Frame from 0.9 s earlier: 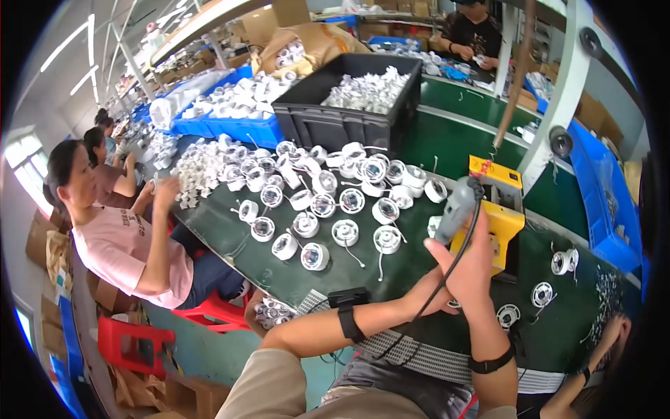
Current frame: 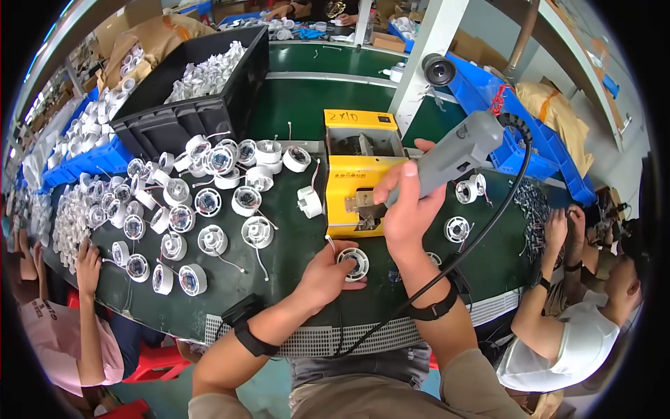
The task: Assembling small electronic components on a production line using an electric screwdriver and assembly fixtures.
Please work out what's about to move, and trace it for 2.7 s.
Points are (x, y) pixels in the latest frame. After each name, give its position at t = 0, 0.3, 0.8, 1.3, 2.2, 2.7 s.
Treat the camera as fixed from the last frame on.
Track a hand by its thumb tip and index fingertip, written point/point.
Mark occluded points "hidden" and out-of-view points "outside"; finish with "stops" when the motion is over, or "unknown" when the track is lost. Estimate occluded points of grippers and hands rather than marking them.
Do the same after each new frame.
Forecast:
gray electric screwdriver: (445, 161) (443, 161) (440, 206) (432, 209) (308, 187) (308, 187)
round white plastic housing with wire: (353, 264) (352, 265) (349, 262) (348, 263) (233, 203) (215, 224)
round white housing with wired circuit board: (431, 261) (431, 261) (431, 261) (431, 261) (420, 271) (383, 271)
left hand: (354, 261)/(356, 249) (353, 261)/(356, 250) (351, 257)/(353, 246) (352, 256)/(355, 248) (253, 232)/(234, 215) (380, 282)/(382, 262)
right hand: (411, 162)/(416, 142) (403, 168)/(408, 150) (390, 223)/(397, 192) (376, 231)/(384, 201) (405, 290)/(412, 249) (393, 293)/(404, 242)

